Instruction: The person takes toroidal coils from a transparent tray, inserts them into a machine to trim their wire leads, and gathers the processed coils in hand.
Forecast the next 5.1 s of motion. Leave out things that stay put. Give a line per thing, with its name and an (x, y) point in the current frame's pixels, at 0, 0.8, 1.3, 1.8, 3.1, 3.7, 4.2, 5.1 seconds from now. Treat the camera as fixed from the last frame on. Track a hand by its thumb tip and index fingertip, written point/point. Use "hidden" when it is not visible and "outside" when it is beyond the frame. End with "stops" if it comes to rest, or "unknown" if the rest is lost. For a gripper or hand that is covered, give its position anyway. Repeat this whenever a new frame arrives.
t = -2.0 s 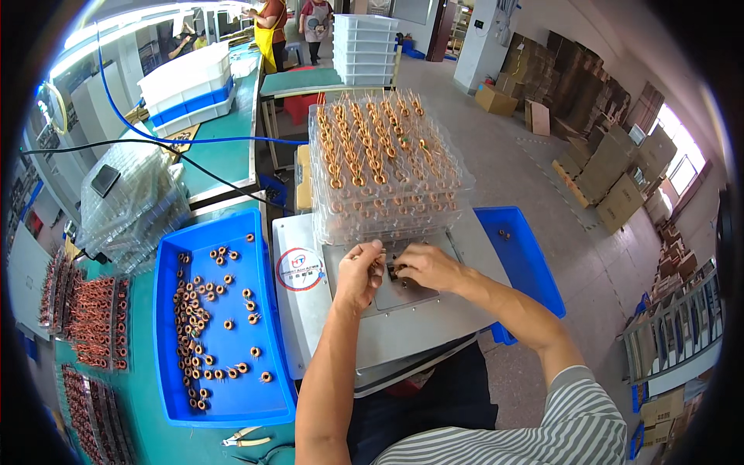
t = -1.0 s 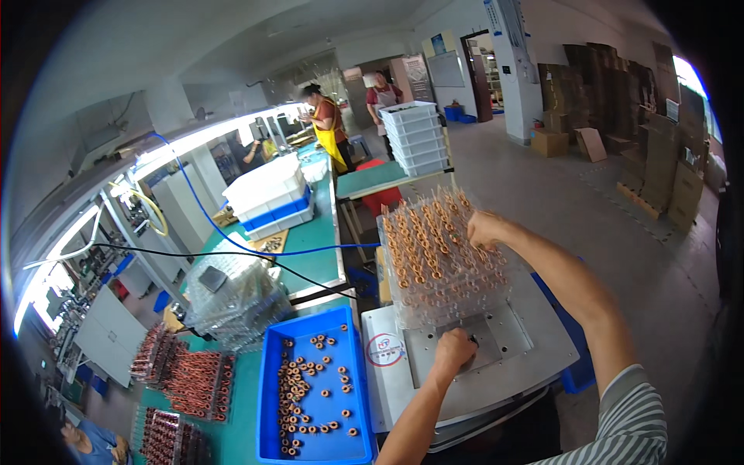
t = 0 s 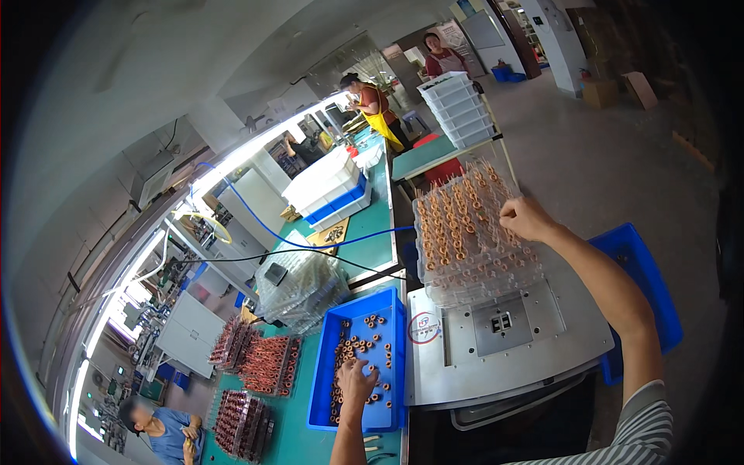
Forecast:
copper toroidal coil: (507, 228) (516, 302) (498, 313) (500, 313) (495, 318) (500, 323) (495, 329) (485, 339)
left hand: (375, 369)/(367, 361) (473, 318)/(475, 312) (466, 314)/(468, 310) (466, 316)/(468, 310) (467, 316)/(467, 311) (472, 314)/(472, 308) (466, 319)/(466, 314) (461, 324)/(461, 319)
right hand: (501, 220)/(505, 217) (518, 302)/(515, 295) (499, 312)/(496, 307) (501, 312)/(497, 307) (496, 315)/(495, 310) (497, 323)/(495, 318) (501, 319)/(498, 318) (490, 334)/(484, 331)

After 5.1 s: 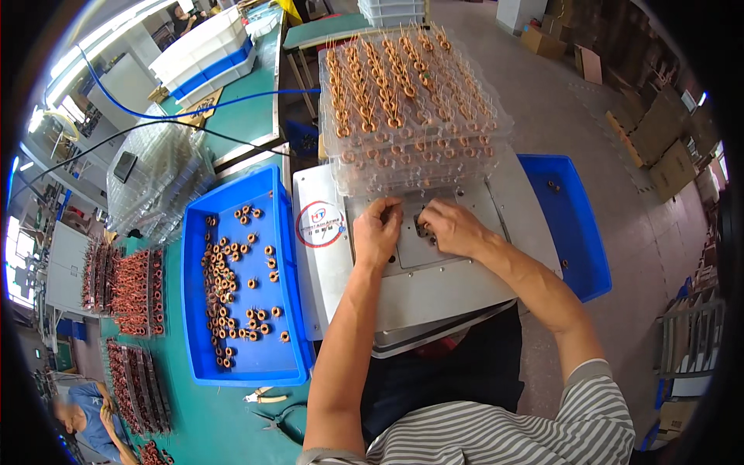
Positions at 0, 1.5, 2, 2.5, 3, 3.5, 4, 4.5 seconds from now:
copper toroidal coil: hidden (434, 209) (441, 208) (434, 215) (428, 219) (431, 230) (427, 225) (431, 222)
left hand: (398, 210)/(396, 202) (385, 189)/(390, 186) (389, 189)/(393, 189) (390, 189)/(395, 189) (389, 188)/(394, 187) (386, 189)/(400, 191) (420, 206)/(413, 204) (436, 223)/(430, 215)
right hand: (434, 228)/(428, 223) (442, 201)/(443, 192) (443, 212)/(443, 201) (442, 211)/(442, 202) (434, 216)/(430, 213) (436, 228)/(432, 225) (433, 220)/(431, 214) (434, 78)/(435, 70)

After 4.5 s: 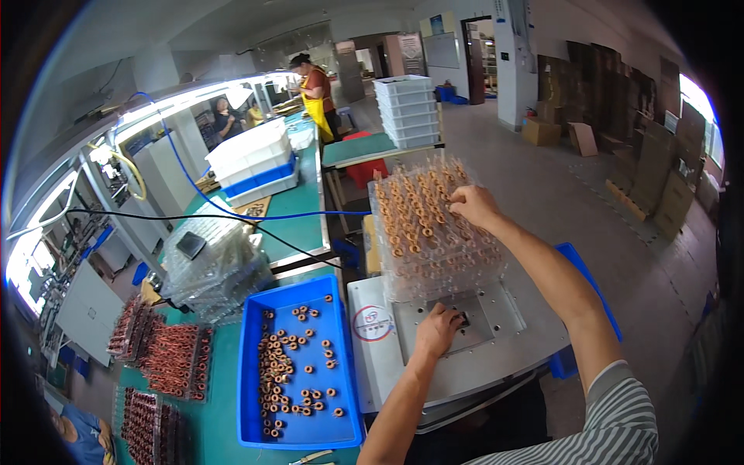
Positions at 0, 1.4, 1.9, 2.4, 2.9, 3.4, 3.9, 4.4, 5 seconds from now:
copper toroidal coil: (452, 213) (458, 319) (458, 322) (453, 323) (455, 321) (460, 310) (460, 308) (455, 320) (455, 321)
left hand: (462, 320)/(457, 314) (453, 311)/(454, 310) (453, 310)/(457, 308) (449, 311)/(451, 312) (444, 311)/(449, 315) (433, 306)/(439, 309) (431, 297)/(436, 306) stops
right hand: (453, 206)/(454, 198) (459, 314)/(458, 313) (460, 315)/(460, 313) (454, 322)/(457, 319) (453, 316)/(455, 314) (460, 308)/(462, 306) (459, 305)/(466, 306) (455, 318)/(462, 312) (454, 321)/(462, 315)

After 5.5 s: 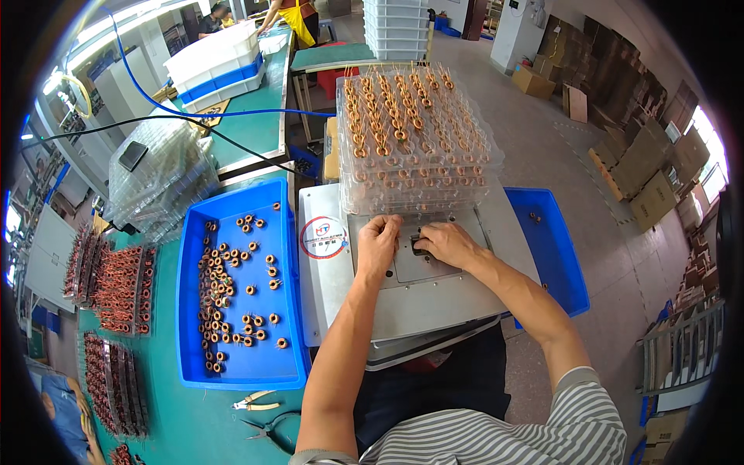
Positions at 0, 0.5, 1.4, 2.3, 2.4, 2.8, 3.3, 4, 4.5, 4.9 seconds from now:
copper toroidal coil: (418, 245) (418, 244) (393, 226) (387, 223) (383, 225) (395, 218) (395, 218) (396, 218) hidden hidden
copper toroidal coil: hidden hidden (400, 134) (417, 121) (426, 121) (434, 223) (432, 237) (424, 241) (417, 245) (417, 246)
left hand: (397, 216)/(401, 226) (400, 215)/(403, 227) (410, 224)/(407, 222) (402, 218)/(396, 214) stops
right hand: (418, 245)/(426, 241) (417, 245)/(426, 241) (399, 127)/(408, 127) (417, 115)/(425, 113) (424, 107)/(431, 108) (450, 217)/(448, 209) (436, 235)/(433, 231) (431, 237)/(428, 235) (426, 245)/(420, 244) (425, 248)/(420, 245)

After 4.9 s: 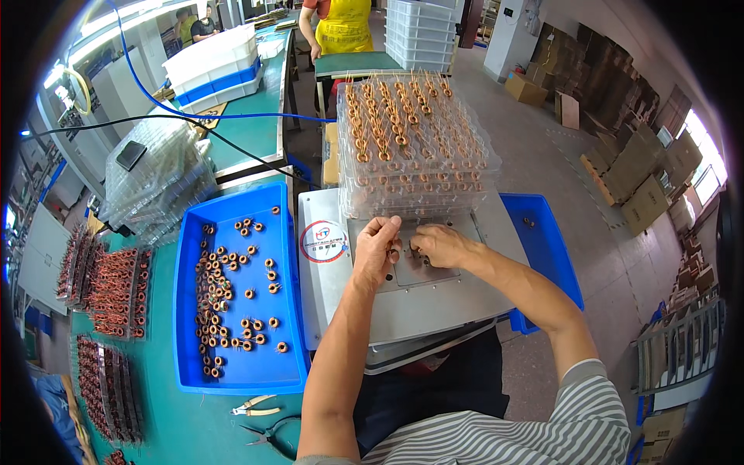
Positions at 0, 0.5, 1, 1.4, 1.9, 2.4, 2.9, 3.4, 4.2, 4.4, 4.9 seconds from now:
copper toroidal coil: (416, 250) (419, 249) (421, 247) (423, 248) (389, 214) hidden hidden hidden hidden hidden hidden
copper toroidal coil: hidden hidden (401, 140) (402, 143) (403, 138) (414, 185) (426, 245) (430, 246) (425, 247) (423, 244) (414, 237)
left hand: (395, 218)/(392, 226) (399, 223)/(394, 229) (422, 247)/(419, 235) (423, 253)/(422, 243) (383, 217)/(391, 217) (376, 216)/(386, 217) (414, 229)/(415, 230) (423, 232)/(421, 235) (420, 237)/(421, 238) (414, 236)/(417, 237) (407, 235)/(411, 240)
right hand: (424, 251)/(419, 249) (418, 164)/(420, 161) (398, 132)/(405, 131) (395, 140)/(409, 137) (401, 129)/(413, 127) (422, 169)/(424, 169) (423, 236)/(421, 229) (431, 241)/(431, 234) (427, 252)/(431, 242) (424, 254)/(426, 242) (426, 243)/(427, 233)

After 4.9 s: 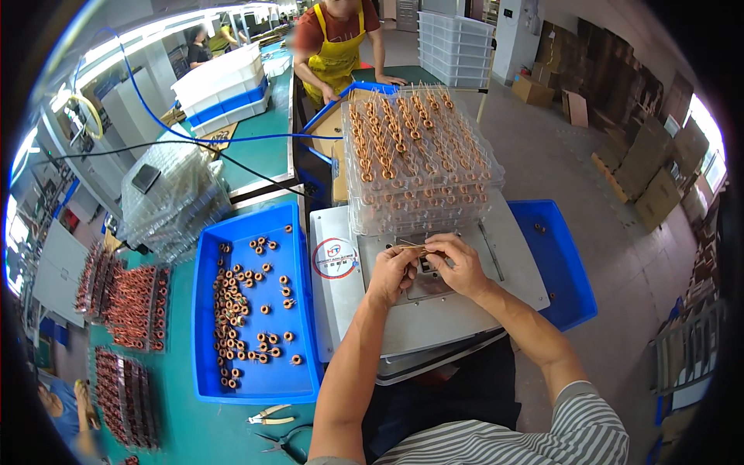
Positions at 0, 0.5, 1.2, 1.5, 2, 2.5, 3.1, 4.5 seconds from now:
copper toroidal coil: (420, 250) (437, 245) (435, 246) (424, 262) (424, 262) (424, 262) (422, 260) (402, 239)
copper toroidal coil: hidden hidden hidden hidden hidden hidden (395, 139) (428, 256)
left hand: (413, 248)/(418, 253) (396, 236)/(406, 244) (399, 237)/(407, 245) (400, 238)/(408, 245) (403, 237)/(411, 246) (423, 254)/(419, 248) (419, 253)/(417, 250) (406, 243)/(400, 228)
right hand: (431, 255)/(431, 246) (438, 244)/(437, 238) (435, 245)/(435, 239) (427, 258)/(427, 252) (426, 264)/(424, 258) (427, 206)/(429, 204) (394, 134)/(400, 134) (432, 255)/(429, 251)

